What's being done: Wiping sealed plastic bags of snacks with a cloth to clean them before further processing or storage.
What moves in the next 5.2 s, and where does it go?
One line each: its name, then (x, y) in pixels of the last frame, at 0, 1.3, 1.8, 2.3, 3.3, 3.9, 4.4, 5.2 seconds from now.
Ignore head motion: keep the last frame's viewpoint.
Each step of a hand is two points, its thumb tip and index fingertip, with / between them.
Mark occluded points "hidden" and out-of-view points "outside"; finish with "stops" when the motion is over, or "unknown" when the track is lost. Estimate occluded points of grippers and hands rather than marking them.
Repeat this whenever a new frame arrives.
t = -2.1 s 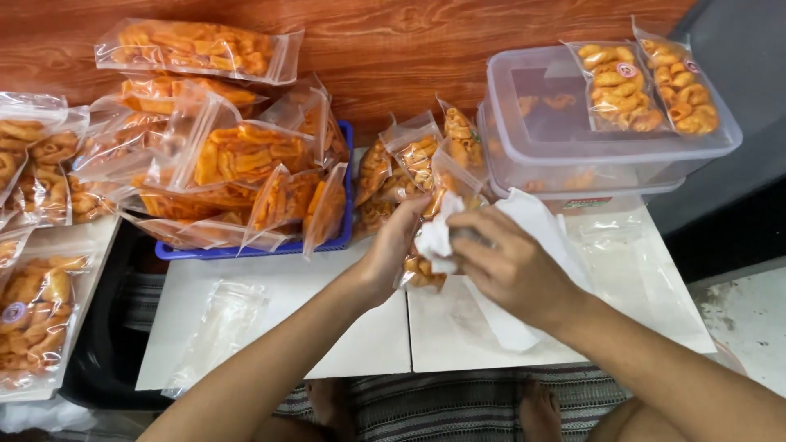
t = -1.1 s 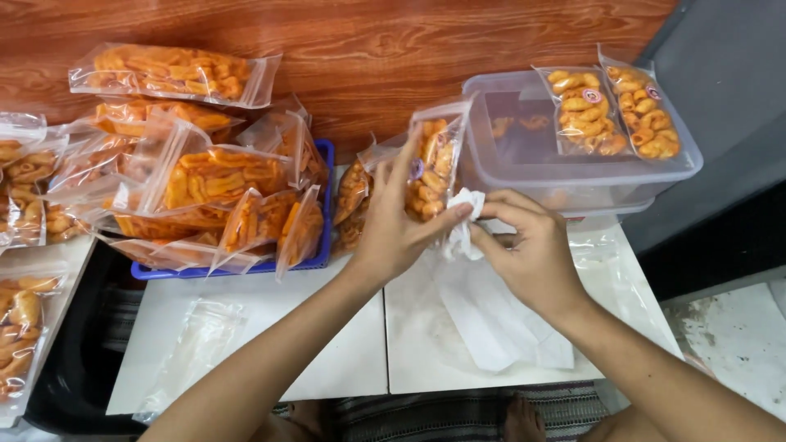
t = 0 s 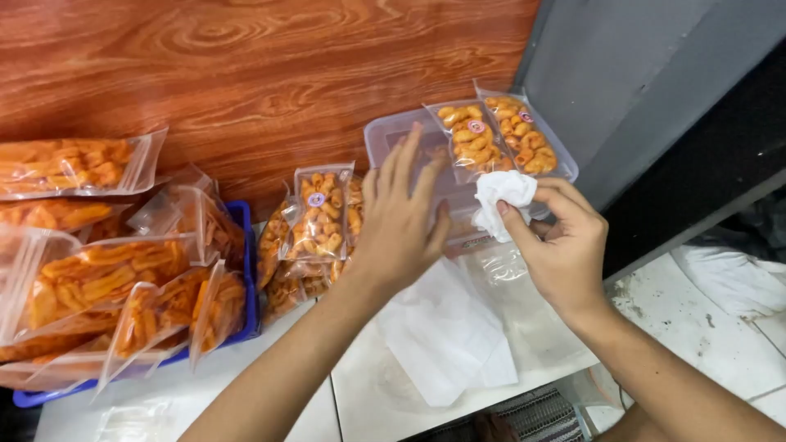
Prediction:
crumpled white wiping cloth: (501, 199) (528, 252) (427, 261) (331, 331) (331, 323) (326, 332) (321, 330) (302, 340)
bag of thick snack curls with pink sticker: (472, 139) (424, 281) (359, 326) (322, 312) (278, 353) (311, 338) (317, 311) (327, 289)
bag of small snack curls with round sticker: (521, 133) (337, 276) (337, 406) (334, 393) (319, 391) (334, 382) stops
left hand: (443, 208)/(448, 159) (388, 328)/(402, 291) (322, 358)/(315, 368) (304, 342)/(311, 336) (280, 374)/(278, 349) (286, 338)/(311, 303) (292, 324)/(311, 303) (269, 330)/(310, 320)
right hand: (502, 202)/(510, 192) (547, 273)/(564, 277) (426, 274)/(433, 264) (350, 334)/(334, 337) (345, 337)/(335, 332) (329, 382)/(318, 350) outside/(299, 362) outside/(284, 389)

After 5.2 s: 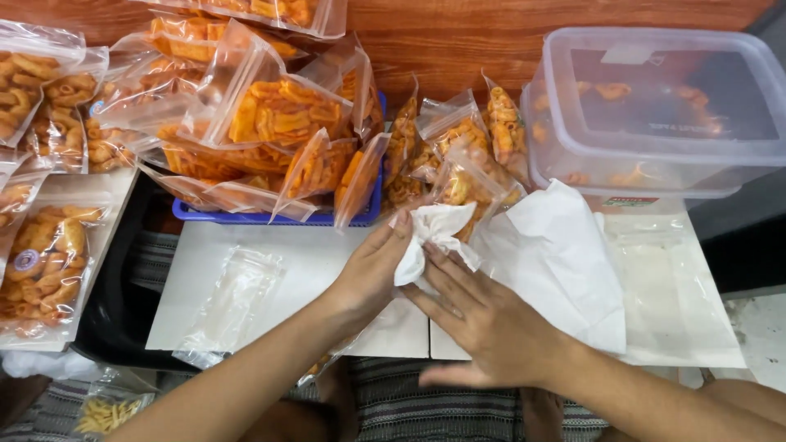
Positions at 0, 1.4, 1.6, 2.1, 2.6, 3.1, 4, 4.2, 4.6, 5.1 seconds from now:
crumpled white wiping cloth: (432, 237) (455, 219) (479, 205) (494, 200) (494, 194) (495, 188) (472, 239) (460, 288) (461, 243) (472, 229)
snack bag with purple sticker: (319, 365) hidden (352, 310) (402, 269) (483, 127) (448, 111) stops
bag of thick snack curls with pink sticker: (464, 196) (451, 276) (495, 249) (502, 249) (550, 214) (501, 239) (473, 290) (453, 239) (457, 248) (459, 270)
left hand: (408, 216)/(439, 222) (407, 260)/(404, 270) (399, 359)/(353, 295) (411, 297)/(386, 247) (447, 168)/(490, 124) (450, 150)/(470, 87) (470, 309)/(467, 231) (448, 295)/(447, 228) (446, 281)/(466, 238) (442, 259)/(462, 238)
right hand: (421, 360)/(410, 275) (470, 273)/(455, 249) (489, 272)/(503, 228) (498, 269)/(508, 224) (515, 231)/(552, 184) (492, 246)/(504, 206) (523, 349)/(474, 279) (492, 327)/(472, 314) (462, 287)/(470, 279) (480, 273)/(473, 261)

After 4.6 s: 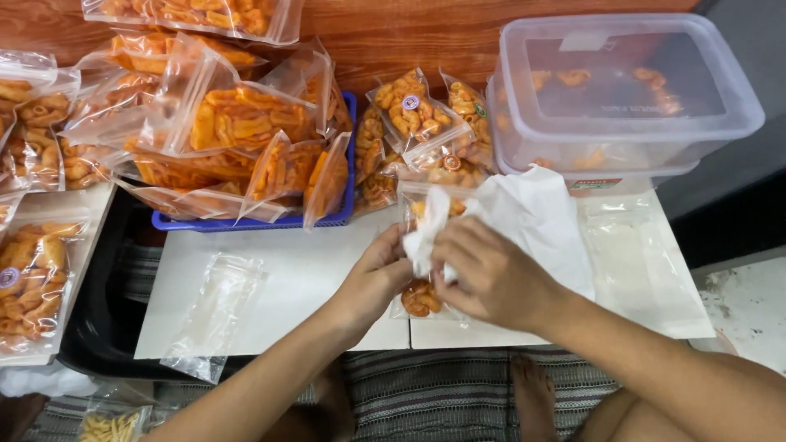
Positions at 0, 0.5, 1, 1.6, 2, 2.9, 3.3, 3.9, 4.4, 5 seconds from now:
crumpled white wiping cloth: (427, 233) (436, 219) (450, 231) (416, 210) (435, 186) (421, 226) (430, 196) (424, 203) (447, 187) (464, 177)
bag of thick snack curls with pink sticker: (426, 239) (429, 260) (423, 261) (410, 242) (397, 226) (397, 221) (403, 234) (404, 237) (417, 247) (423, 223)
left hand: (416, 271)/(435, 229) (411, 251)/(431, 229) (431, 213)/(454, 238) (421, 185)/(428, 207) (392, 207)/(407, 194) (388, 203)/(419, 220) (386, 201)/(426, 203) (389, 204)/(429, 218) (410, 214)/(439, 202) (427, 227)/(443, 207)
right hand: (431, 276)/(438, 268) (446, 261)/(439, 249) (443, 254)/(435, 237) (421, 266)/(404, 239) (420, 282)/(421, 215) (403, 358)/(395, 282) (412, 314)/(410, 226) (416, 323)/(404, 242) (433, 288)/(432, 204) (434, 301)/(436, 208)

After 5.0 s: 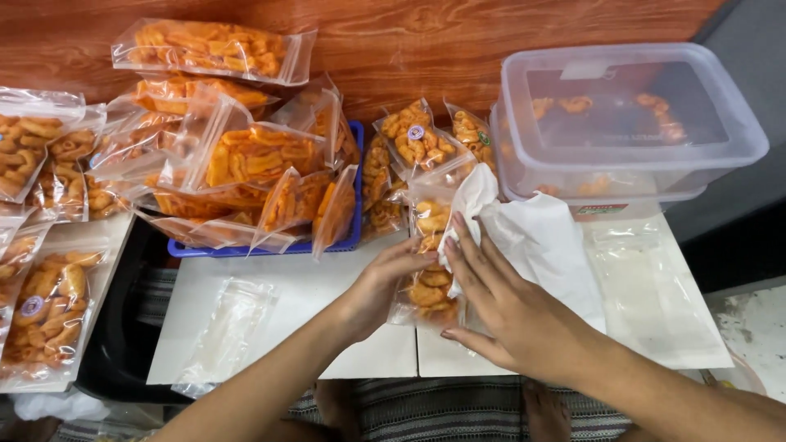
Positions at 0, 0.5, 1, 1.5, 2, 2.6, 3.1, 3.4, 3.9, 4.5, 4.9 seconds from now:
crumpled white wiping cloth: (470, 209) (448, 226) (456, 236) (471, 217) (478, 214) (487, 174) (482, 235) (473, 270) (458, 255) (424, 266) (431, 273)
bag of thick snack curls with pink sticker: (431, 252) (413, 196) (414, 211) (430, 187) (456, 138) (456, 358) stops
bag of small snack curls with round sticker: (438, 301) (438, 301) (438, 301) (438, 301) (438, 301) (438, 301) (438, 301) (434, 318) (403, 293) (384, 266) (382, 258)
left hand: (435, 257)/(451, 234) (419, 227)/(425, 190) (421, 226)/(425, 194) (435, 227)/(422, 192) (460, 187)/(429, 126) (465, 177)/(463, 141) (458, 304)/(453, 273) (440, 351)/(431, 291) (450, 312)/(428, 264) (409, 249)/(417, 215) (404, 232)/(406, 215)
right hand: (443, 330)/(443, 240) (470, 290)/(435, 259) (496, 278)/(455, 264) (469, 278)/(453, 252) (474, 251)/(456, 227) (482, 215)/(467, 203) (487, 282)/(468, 275) (482, 302)/(463, 298) (467, 289)/(446, 281) (432, 319)/(411, 291) (430, 333)/(413, 286)

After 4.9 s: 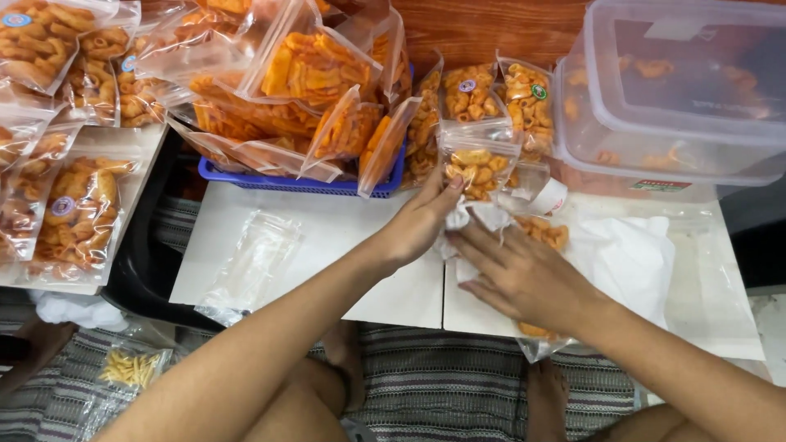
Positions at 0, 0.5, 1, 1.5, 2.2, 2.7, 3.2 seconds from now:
crumpled white wiping cloth: (473, 227) (486, 210) (477, 236) (488, 173) (519, 163) (508, 168) (515, 193)
bag of small snack curls with round sticker: (474, 184) (478, 207) (474, 210) (473, 227) (476, 227) (467, 226) (469, 231)
left hand: (462, 177)/(456, 164) (476, 170)/(464, 176) (471, 189)/(467, 181) (461, 202)/(468, 186) (461, 209)/(471, 190) (462, 205)/(479, 193) (457, 175)/(480, 191)
right hand: (463, 288)/(453, 239) (476, 287)/(461, 229) (475, 267)/(452, 233) (460, 287)/(474, 192) (488, 245)/(499, 175) (488, 242)/(485, 189) (511, 237)/(498, 212)

